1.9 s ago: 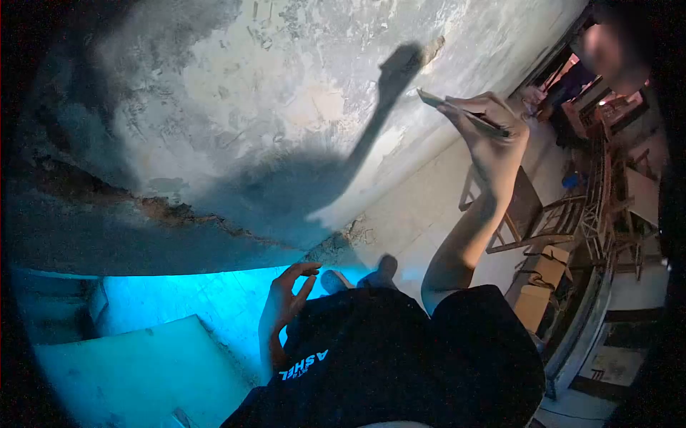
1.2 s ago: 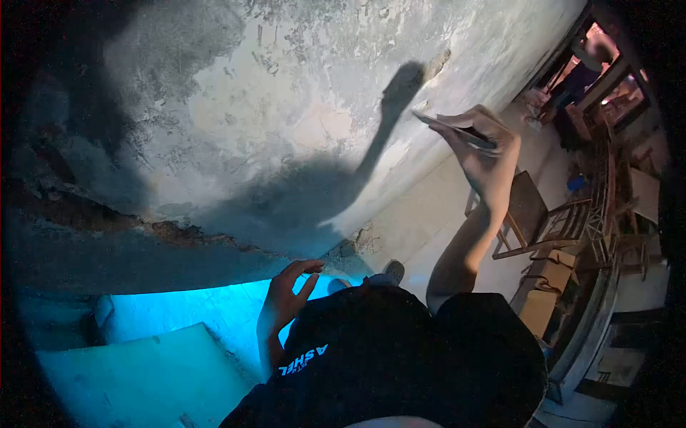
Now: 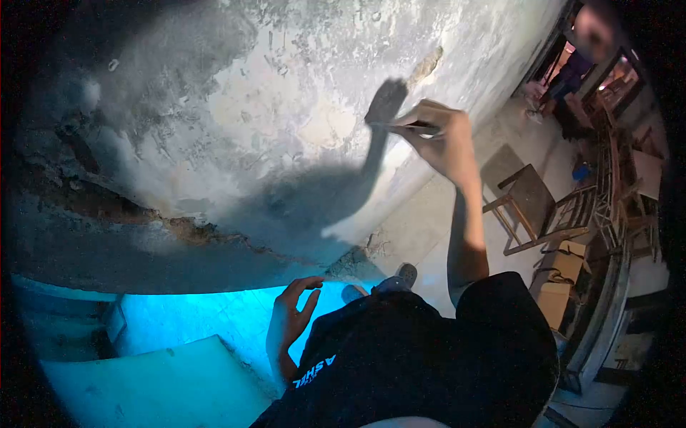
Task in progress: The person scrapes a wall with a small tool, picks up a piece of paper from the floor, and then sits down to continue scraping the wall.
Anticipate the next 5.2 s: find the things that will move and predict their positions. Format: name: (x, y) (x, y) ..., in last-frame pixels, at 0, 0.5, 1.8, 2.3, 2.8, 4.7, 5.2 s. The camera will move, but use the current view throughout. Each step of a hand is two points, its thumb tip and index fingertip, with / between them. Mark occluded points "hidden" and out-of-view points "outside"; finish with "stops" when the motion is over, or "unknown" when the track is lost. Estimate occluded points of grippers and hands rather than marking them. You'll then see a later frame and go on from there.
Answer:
flat plaster-stained scraper blade: (409, 127) (459, 112) (446, 121) (396, 141) (450, 285) (529, 117) (536, 96)
left hand: (317, 293)/(319, 279) (323, 292)/(324, 280) (313, 303)/(314, 290) (321, 299)/(322, 286) (371, 278)/(369, 265) (527, 114)/(523, 116) (535, 95)/(534, 98)
right hand: (406, 125)/(402, 115) (434, 113)/(434, 106) (426, 122)/(426, 113) (386, 146)/(386, 140) (447, 283)/(451, 282) (531, 255)/(529, 259) (550, 155)/(546, 156)

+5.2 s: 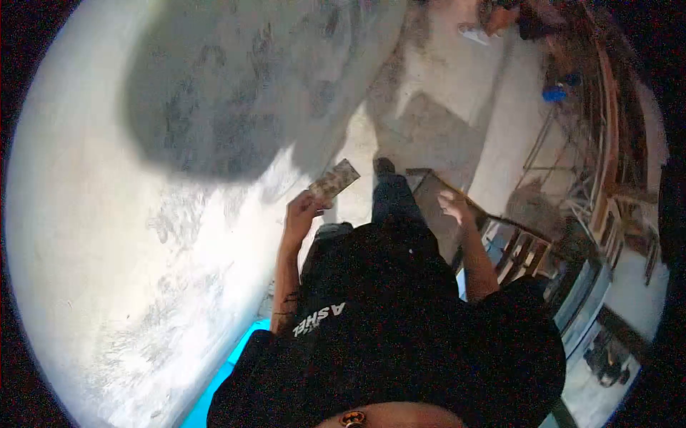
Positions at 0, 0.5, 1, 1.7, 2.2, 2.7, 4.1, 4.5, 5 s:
flat plaster-stained scraper blade: (333, 182) (368, 133) (353, 171) (337, 116) (260, 104) (257, 101) (304, 70) (302, 86) (339, 175)
left hand: (324, 192)/(327, 193) (359, 146)/(359, 148) (356, 177)/(358, 178) (357, 185)/(351, 181) (347, 186)/(345, 182) (348, 185)/(346, 181) (352, 184)/(350, 181) (351, 184)/(348, 181) (341, 186)/(343, 181)
right hand: (440, 197)/(437, 191) (363, 121)/(361, 125) (353, 177)/(353, 165) (335, 123)/(331, 118) (262, 101)/(254, 98) (260, 108)/(255, 103) (307, 69)/(301, 70) (305, 86)/(300, 86) (335, 168)/(331, 168)

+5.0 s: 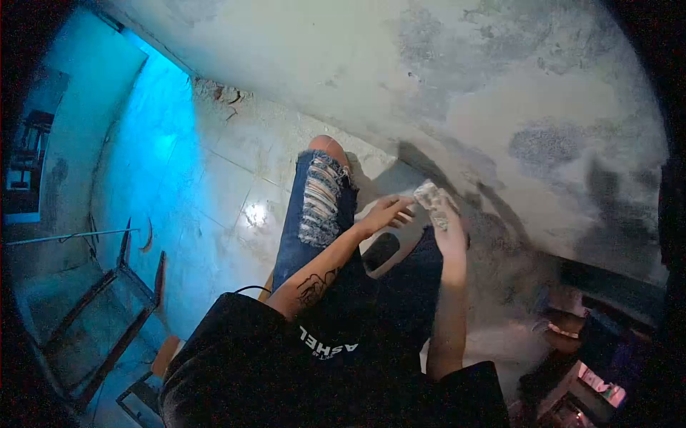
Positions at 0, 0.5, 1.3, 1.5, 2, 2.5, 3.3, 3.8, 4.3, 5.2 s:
flat plaster-stained scraper blade: (433, 203) (391, 203) (400, 243) (402, 243) (402, 247) (404, 248) (409, 253) (407, 255) (398, 231) (402, 225)
left hand: (409, 204)/(411, 205) (393, 186)/(398, 195) (414, 235)/(412, 238) (412, 235)/(415, 233) (412, 240)/(419, 235) (418, 246)/(428, 233) (424, 252)/(424, 235) (428, 249)/(426, 231) (411, 208)/(420, 207) (409, 194)/(421, 215)
right hand: (447, 199)/(443, 190) (461, 224)/(442, 197) (455, 219)/(431, 200) (433, 210)/(419, 199) (449, 217)/(428, 200) (459, 226)/(433, 204) (468, 221)/(438, 201) (457, 217)/(426, 198) (476, 221)/(456, 197) (402, 232)/(409, 210)

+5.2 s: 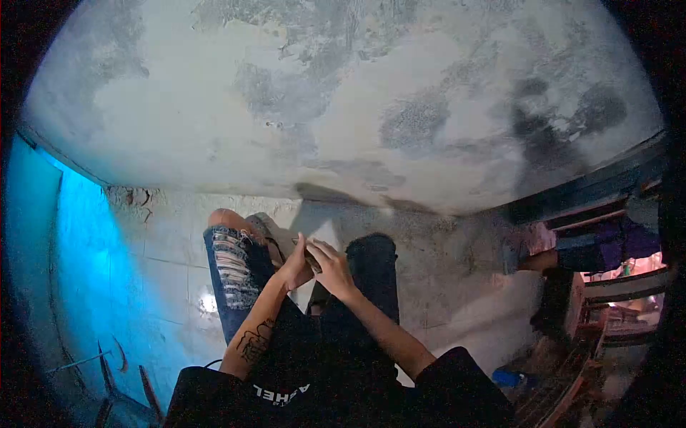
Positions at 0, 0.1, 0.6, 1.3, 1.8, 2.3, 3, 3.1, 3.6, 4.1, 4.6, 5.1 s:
flat plaster-stained scraper blade: (311, 259) (313, 258) (388, 170) (404, 115) (393, 119) (386, 121) (386, 122) (406, 116) (384, 119) (398, 119) (387, 117) (385, 123)
left hand: (301, 230)/(325, 242) (303, 228)/(326, 243) (304, 232)/(320, 238) (313, 242)/(323, 247) stops
right hand: (314, 265)/(309, 243) (315, 262)/(309, 244) (395, 168)/(395, 161) (392, 119)/(390, 112) (390, 118)/(386, 108) (390, 119)/(387, 111) (392, 122)/(387, 112) (399, 120)/(393, 110) (388, 121)/(385, 113) (391, 120)/(389, 111) (390, 121)/(387, 111) (388, 123)/(383, 114)

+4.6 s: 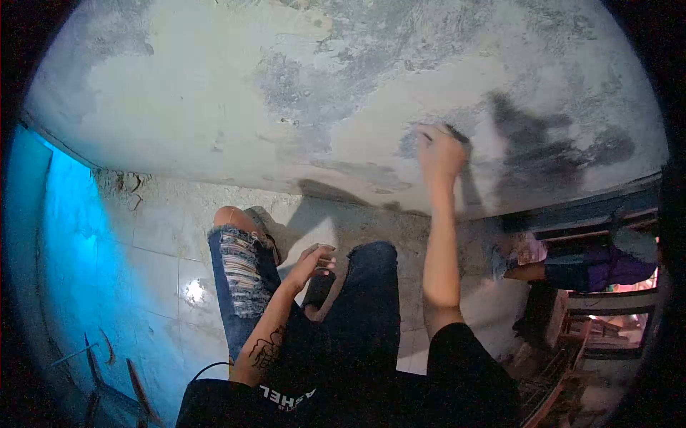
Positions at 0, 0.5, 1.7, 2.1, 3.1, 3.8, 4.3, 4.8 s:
flat plaster-stained scraper blade: (423, 133) (419, 138) (410, 138) (455, 133) (371, 222) (343, 266) (362, 267) (365, 282)
left hand: (326, 248)/(333, 249) (326, 248)/(333, 250) (326, 242)/(334, 249) (326, 243)/(334, 249) (326, 248)/(332, 251) (320, 265)/(322, 260) (331, 268)/(333, 264) (326, 264)/(329, 262)
right hand: (427, 137)/(424, 127) (422, 138)/(417, 128) (411, 139)/(411, 132) (448, 132)/(447, 123) (368, 219)/(372, 213) (349, 257)/(342, 253) (370, 264)/(366, 260) (376, 272)/(367, 275)

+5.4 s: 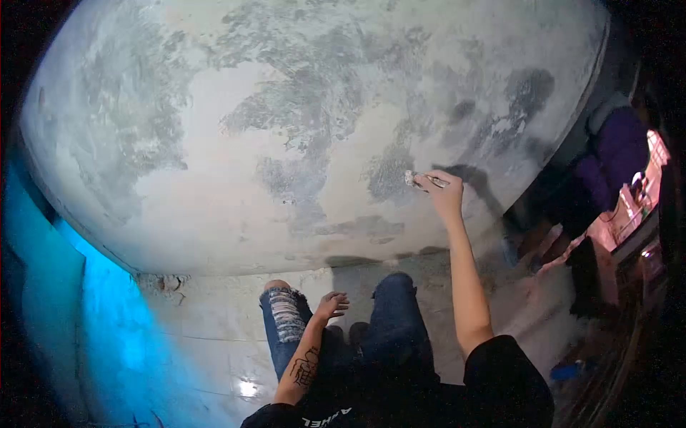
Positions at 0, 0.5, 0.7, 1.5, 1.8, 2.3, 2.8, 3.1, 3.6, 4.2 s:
flat plaster-stained scraper blade: (423, 180) (347, 300) (352, 276) (354, 128) (347, 128) (354, 106) (349, 117) (350, 135) (354, 137) (372, 169)
left hand: (343, 293)/(345, 294) (337, 296)/(338, 292) (338, 294)/(338, 290) (335, 288)/(337, 286) (335, 286)/(337, 286) (335, 287)/(337, 285) (336, 289)/(337, 286) (335, 288)/(337, 286) (336, 289)/(339, 287) (332, 285)/(333, 282)
right hand: (420, 179)/(421, 176) (352, 286)/(349, 291) (354, 266)/(352, 271) (365, 128)/(364, 129) (359, 126)/(358, 128) (360, 110)/(359, 110) (354, 121)/(354, 122) (350, 136)/(352, 137) (356, 135)/(356, 137) (366, 171)/(371, 170)

